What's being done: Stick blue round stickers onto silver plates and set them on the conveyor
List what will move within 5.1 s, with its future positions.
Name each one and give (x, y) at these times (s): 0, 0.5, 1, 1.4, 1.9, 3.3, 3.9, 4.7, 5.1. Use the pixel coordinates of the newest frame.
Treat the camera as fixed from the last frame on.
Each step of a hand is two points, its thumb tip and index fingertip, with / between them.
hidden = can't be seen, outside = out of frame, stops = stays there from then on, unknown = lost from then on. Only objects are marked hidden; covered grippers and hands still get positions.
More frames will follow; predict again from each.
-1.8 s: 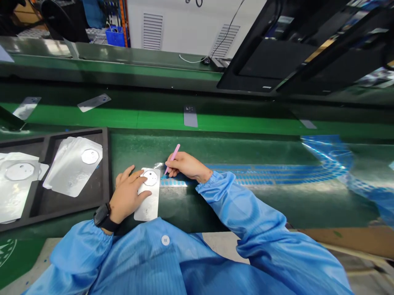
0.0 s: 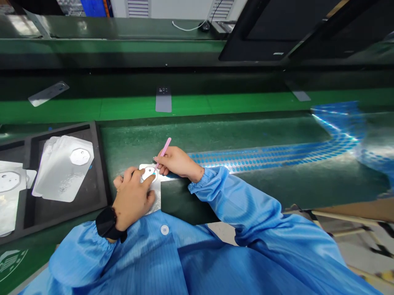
pink tweezers: (163, 152) (165, 151) (169, 148) (171, 147) (171, 145) (170, 145) (171, 155) (162, 155) (162, 156)
silver plate: (151, 188) (150, 188) (148, 193) (127, 152) (127, 145) (23, 103) stops
silver plate: (163, 99) (163, 99) (163, 99) (163, 99) (163, 99) (126, 87) (147, 196) (152, 195) (152, 194)
left hand: (150, 189)/(155, 177) (149, 190)/(152, 177) (146, 188)/(148, 170) (108, 101)/(108, 90) (130, 144)/(126, 127) (116, 88)/(113, 81) (138, 191)/(137, 180) (152, 188)/(150, 175) (152, 188)/(150, 181)
right hand: (154, 159)/(156, 165) (154, 156)/(158, 162) (156, 150)/(161, 158) (159, 146)/(164, 157) (161, 146)/(164, 154) (159, 148)/(164, 154) (162, 162)/(164, 166) (152, 163)/(157, 170) (153, 163)/(157, 170)

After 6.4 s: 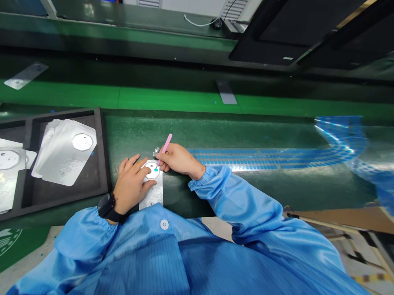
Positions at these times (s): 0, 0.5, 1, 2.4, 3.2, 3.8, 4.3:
pink tweezers: (164, 149) (164, 149) (170, 146) hidden (203, 137) (180, 134) (179, 136)
silver plate: (153, 184) (152, 184) (151, 184) (98, 83) stops
silver plate: (226, 92) (226, 92) (226, 92) hidden (144, 193) (159, 178) (158, 176)
left hand: (153, 180)/(151, 174) (152, 180)/(155, 174) (151, 179)/(154, 175) (94, 85)/(83, 97) (142, 171)/(134, 146) (151, 168)/(153, 154) (150, 169)/(154, 158)
right hand: (155, 156)/(158, 162) (155, 157)/(158, 161) (157, 150)/(161, 155) unknown

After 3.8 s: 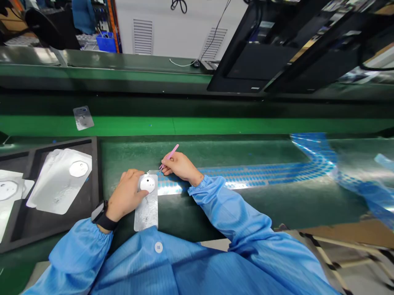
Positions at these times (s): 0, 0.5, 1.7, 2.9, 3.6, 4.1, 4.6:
pink tweezers: (169, 157) (168, 158) (162, 166) (164, 164) (163, 163) (165, 163) (168, 160)
silver plate: (147, 202) (147, 200) (146, 202) (148, 202) (148, 203) (147, 204) (130, 173)
left hand: (144, 190)/(145, 176) (143, 191)/(147, 180) (147, 196)/(149, 184) (146, 194)/(149, 190) (146, 193)/(148, 188) (145, 194)/(149, 178) unknown
right hand: (160, 162)/(161, 164) (158, 162)/(162, 166) (153, 172)/(154, 177) (153, 168)/(155, 172) (153, 168)/(155, 172) (154, 166)/(158, 171) (158, 161)/(161, 168)

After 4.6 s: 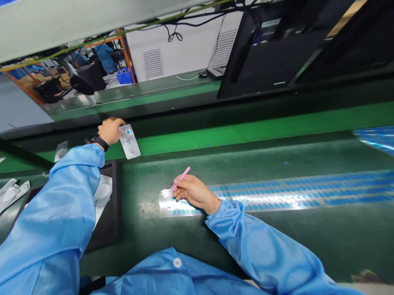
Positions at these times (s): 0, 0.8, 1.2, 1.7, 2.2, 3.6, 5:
pink tweezers: (180, 179) (181, 178) (182, 179) (180, 180) (170, 185) (169, 185) (172, 181)
silver plate: (121, 202) (56, 157) stops
silver plate: (103, 195) (131, 218) (148, 231) (159, 226) stops
right hand: (170, 180)/(173, 187) (170, 182)/(173, 187) (173, 184)/(175, 188) (173, 185)/(174, 191) (163, 191)/(165, 199) (162, 192)/(164, 199) (163, 186)/(165, 193)

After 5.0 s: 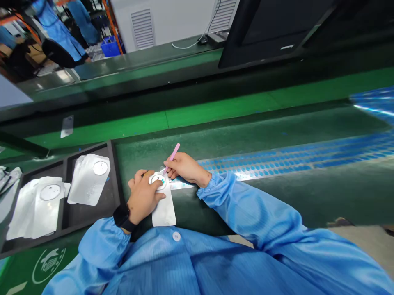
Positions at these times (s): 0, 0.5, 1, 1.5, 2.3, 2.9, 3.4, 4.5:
pink tweezers: (172, 157) (174, 153) (172, 154) (187, 148) (177, 161) (169, 162) stops
silver plate: (163, 199) (137, 132) (64, 137) stops
silver plate: (92, 179) (92, 179) (91, 180) (121, 188) (163, 198) (166, 199) stops
left hand: (161, 195)/(161, 185) (133, 125)/(131, 120) (99, 158)/(86, 155) unknown
right hand: (163, 163)/(165, 169) (165, 153)/(169, 161) (164, 154)/(168, 162) (174, 153)/(178, 159) (171, 168)/(174, 173) (163, 169)/(165, 176) stops

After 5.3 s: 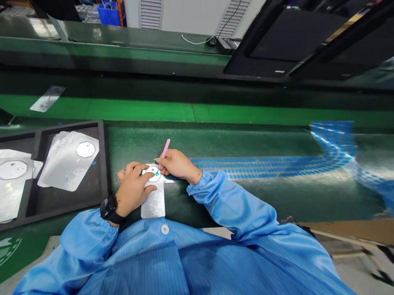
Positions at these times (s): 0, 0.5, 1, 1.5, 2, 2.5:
pink tweezers: (163, 153) (164, 153) (168, 151) (167, 151) (172, 150) (173, 149)
silver plate: (153, 191) (153, 191) (154, 190) (154, 190) (156, 191) (126, 94)
left hand: (152, 186)/(154, 176) (152, 186)/(157, 178) (151, 185)/(156, 179) (151, 184)/(154, 177) (151, 184)/(153, 170) (114, 60)/(109, 60)
right hand: (156, 161)/(158, 167) (156, 160)/(159, 166) (158, 156)/(161, 162) (158, 156)/(162, 161) (162, 151)/(166, 159) (164, 146)/(168, 155)

